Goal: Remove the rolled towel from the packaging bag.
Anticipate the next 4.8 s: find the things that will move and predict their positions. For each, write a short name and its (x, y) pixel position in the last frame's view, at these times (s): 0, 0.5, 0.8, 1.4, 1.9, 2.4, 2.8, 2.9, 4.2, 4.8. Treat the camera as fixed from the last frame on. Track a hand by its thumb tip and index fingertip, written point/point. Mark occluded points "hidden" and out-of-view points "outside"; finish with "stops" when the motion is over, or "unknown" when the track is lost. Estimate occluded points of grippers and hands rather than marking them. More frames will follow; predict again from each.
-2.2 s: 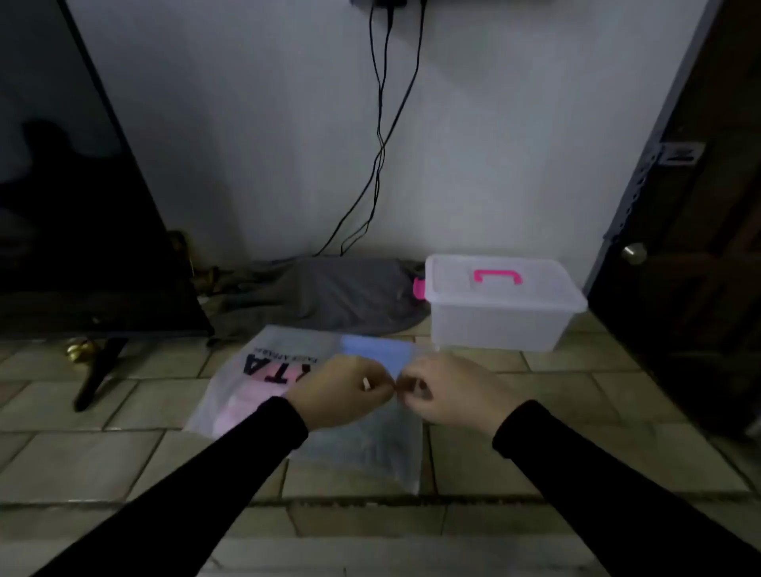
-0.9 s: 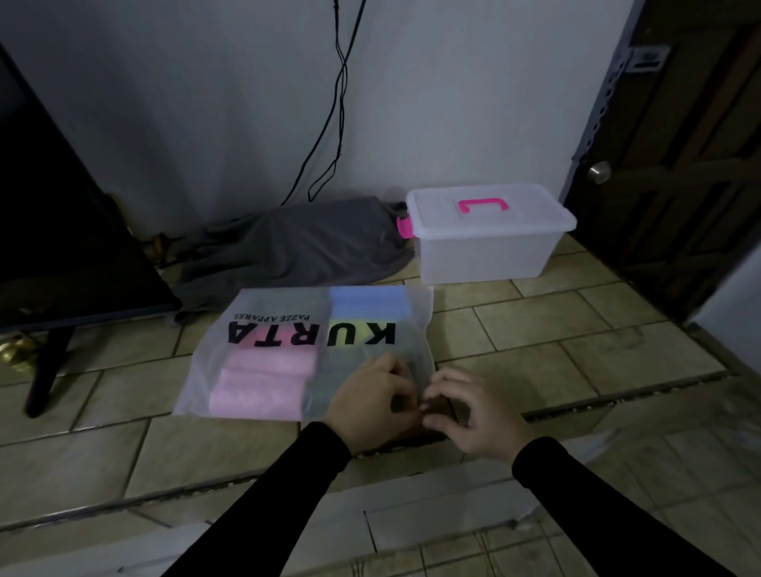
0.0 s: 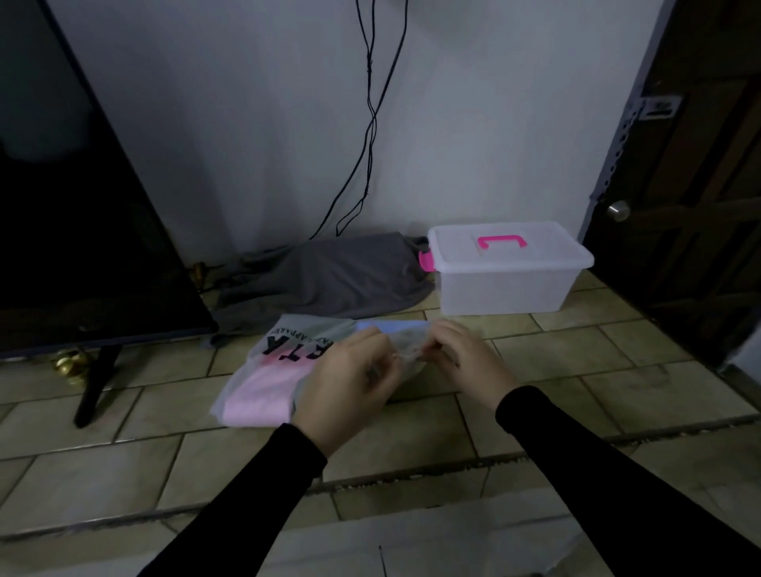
translucent packaging bag: (312, 366) (318, 366) (324, 363) (355, 381) (363, 385) (364, 384) (369, 381) (371, 382) (382, 380) (380, 379)
loose dark green roll: hidden hidden hidden hidden hidden hidden hidden hidden (529, 372) (533, 405)
left hand: (399, 354)/(382, 373) (396, 362)/(381, 378) (393, 371)/(378, 389) (397, 391)/(389, 371) (278, 354)/(281, 363) (333, 350)/(315, 343) (359, 370)/(321, 359) (352, 366)/(320, 358) (382, 367)/(325, 355) (380, 369)/(324, 358)
right hand: (423, 351)/(424, 354) (453, 336)/(453, 334) (461, 342)/(458, 337) (449, 371)/(450, 394) (459, 366)/(458, 369) (460, 376)/(463, 387) (466, 371)/(446, 367) (458, 367)/(448, 342) (485, 406)/(485, 359) (488, 421)/(500, 383)

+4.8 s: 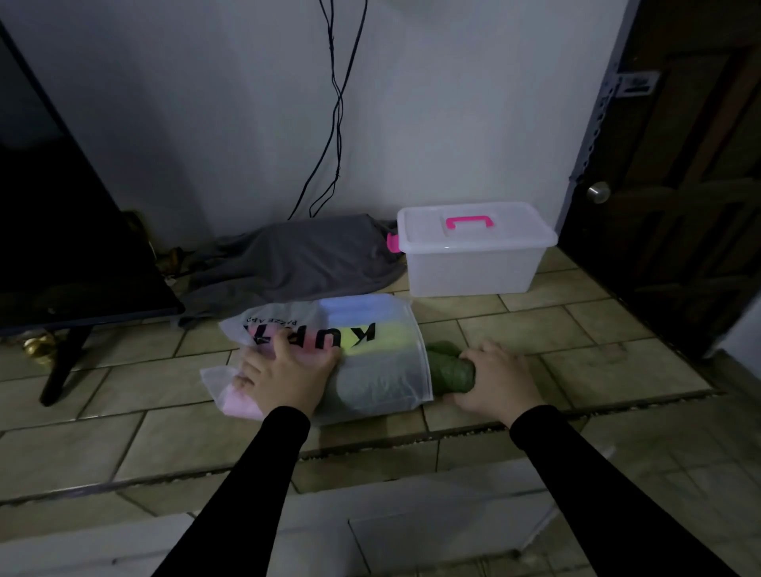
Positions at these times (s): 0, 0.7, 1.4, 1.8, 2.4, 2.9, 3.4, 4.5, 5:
loose dark green roll: (452, 371) (470, 321) (514, 288) stops
dark green roll: (378, 388) (378, 388) (378, 388) (378, 385) (479, 329) (460, 308) (501, 309) stops
yellow-green roll: (371, 337) (371, 337) (371, 337) (371, 337) (371, 337) (371, 337) (382, 349) (434, 304) (467, 295)
right hand: (442, 396)/(457, 360) (456, 343)/(490, 327) (408, 382)/(401, 368) (394, 393)/(386, 379) (485, 361)/(512, 341) (458, 336)/(472, 308) (411, 344)/(404, 334) (415, 333)/(419, 319) (397, 339)/(404, 323)

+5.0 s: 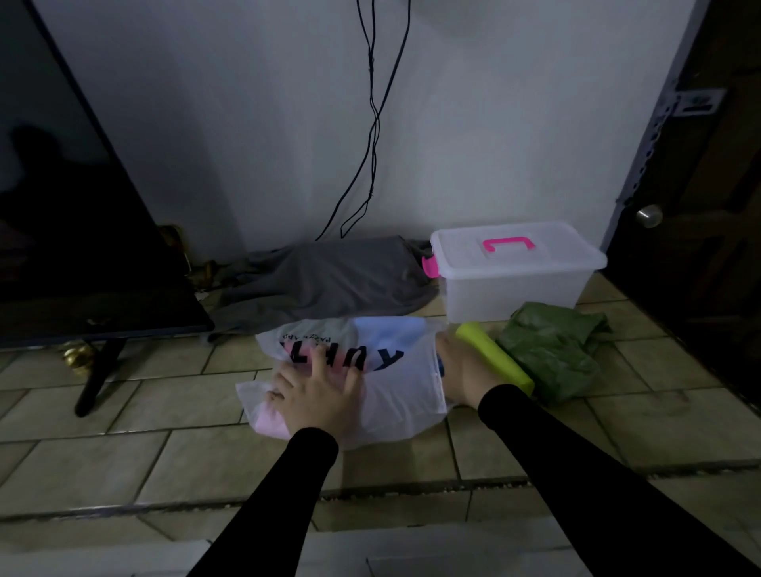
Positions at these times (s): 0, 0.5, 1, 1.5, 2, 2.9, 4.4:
translucent packaging bag: (364, 378) (368, 380) (358, 378) (360, 373) (353, 371) (361, 371) (346, 344)
blue roll: (407, 362) (473, 369) (474, 359) (477, 382) stops
blue roll: (390, 327) (390, 327) (390, 327) (410, 334) (405, 331) (501, 348) (481, 354)
left hand: (355, 367)/(313, 348) (358, 366)/(314, 349) (342, 368)/(310, 356) (341, 345)/(308, 348) (342, 344)/(305, 344) (342, 344)/(305, 349) (273, 266)/(269, 296)
right hand: (427, 372)/(435, 354) (491, 400)/(480, 352) (465, 380)/(475, 347) (427, 346)/(421, 324) (400, 350)/(413, 324) (502, 386)/(517, 364) (433, 344)/(430, 349)

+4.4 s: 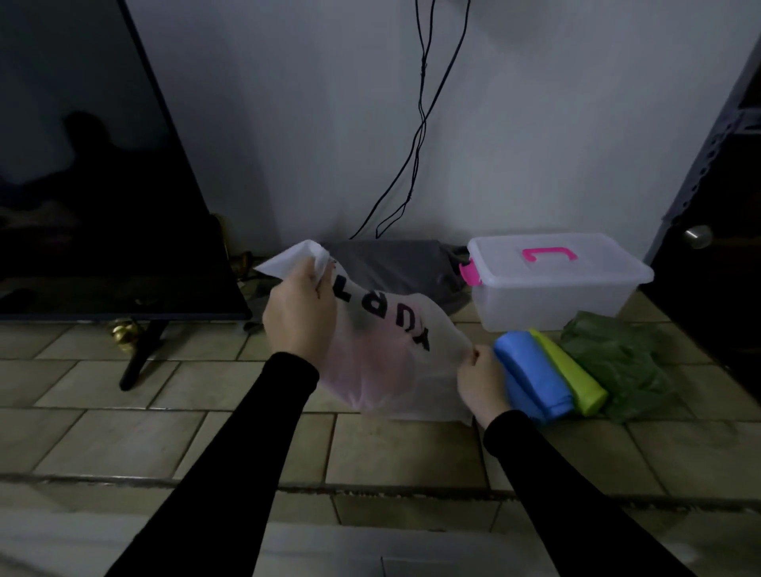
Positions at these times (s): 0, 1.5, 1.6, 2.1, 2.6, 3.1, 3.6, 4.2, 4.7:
translucent packaging bag: (383, 343) (362, 363) (370, 363) (363, 364) (362, 361) (357, 357) (353, 358) (360, 360) (361, 364)
red roll: (383, 345) (383, 345) (383, 345) (418, 343) (469, 377) (444, 356) stops
light pink roll: hidden hidden hidden hidden (382, 371) (382, 371) (386, 370) (460, 348) (473, 353)
left hand: (321, 261)/(314, 290) (353, 334)/(329, 317) (376, 351)/(350, 342) (362, 351)/(345, 347) (360, 358)/(343, 348) (355, 362)/(347, 354) (356, 367)/(349, 356) (371, 363)/(346, 351) (367, 364)/(348, 351)
right hand: (467, 351)/(463, 355) (419, 344)/(409, 344) (418, 345)/(403, 337) (418, 356)/(434, 339) (464, 405)/(466, 373) (423, 350)/(418, 347) (402, 396)/(391, 376) (470, 363)/(488, 340) (464, 377)/(474, 359)

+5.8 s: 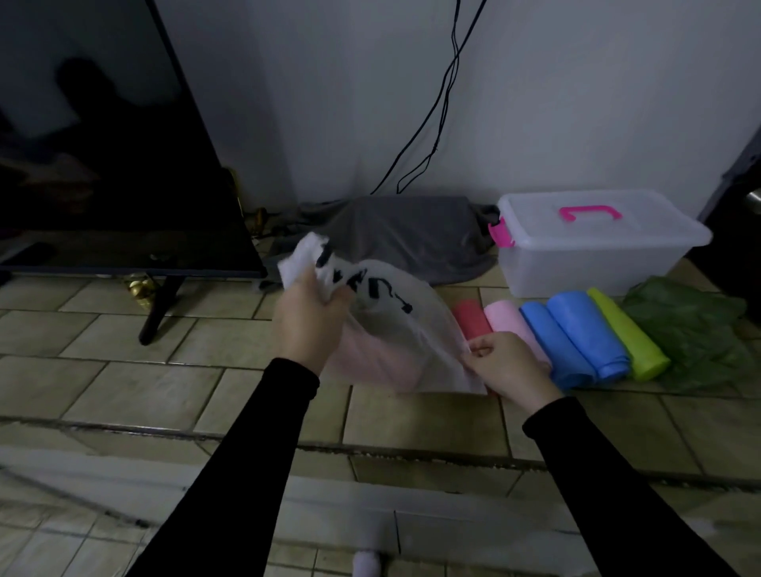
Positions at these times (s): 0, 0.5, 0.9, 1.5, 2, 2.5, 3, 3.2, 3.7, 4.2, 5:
translucent packaging bag: (380, 327) (387, 312) (381, 315) (359, 319) (352, 317) (356, 317) (359, 322) (358, 321) (355, 322) (355, 325) (359, 330)
dark green roll: hidden hidden hidden (388, 307) (403, 312) (430, 303) (486, 318) stops
light pink roll: (375, 360) (375, 360) (375, 360) (375, 360) (375, 360) (375, 360) (375, 360) (375, 360) (376, 346) (384, 350) (485, 321)
left hand: (345, 285)/(329, 291) (382, 270)/(361, 264) (369, 313)/(366, 291) (375, 327)/(346, 326) (358, 336)/(342, 335) (362, 331)/(342, 341) (360, 323)/(339, 325) (360, 326)/(339, 328) (341, 335)/(336, 326) (362, 338)/(335, 327) (373, 350)/(334, 334)
right hand: (460, 351)/(459, 344) (434, 355)/(435, 353) (428, 350)/(424, 346) (412, 320)/(417, 313) (402, 330)/(406, 293) (435, 322)/(448, 291) (475, 344)/(513, 316) (418, 317)/(418, 317) (388, 349)/(388, 331) (397, 351)/(399, 355) (476, 336)/(496, 313)

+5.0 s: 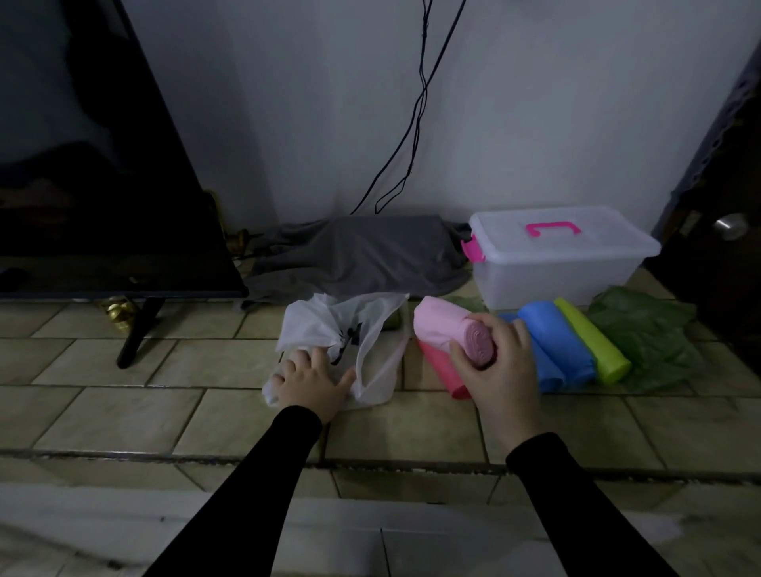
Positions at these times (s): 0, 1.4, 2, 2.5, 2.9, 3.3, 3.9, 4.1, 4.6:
light pink roll: (453, 330) (418, 370) stops
dark green roll: (388, 320) (388, 320) (388, 320) (369, 314) (378, 297) (407, 298) (505, 321) (505, 323) (495, 306)
left hand: (354, 364)/(315, 350) (352, 333)/(331, 309) (324, 329)/(313, 317) (331, 335)/(325, 321) (350, 347)/(332, 329) (348, 351)/(331, 333) (359, 358)/(339, 340) (369, 361)/(337, 337) (373, 344)/(354, 317)
right hand: (449, 345)/(467, 324) (386, 337)/(384, 328) (393, 317)/(395, 313) (372, 335)/(383, 305) (385, 315)/(383, 291) (429, 307)/(425, 278) (488, 345)/(502, 317) (482, 345)/(497, 319) (472, 328)/(509, 322)

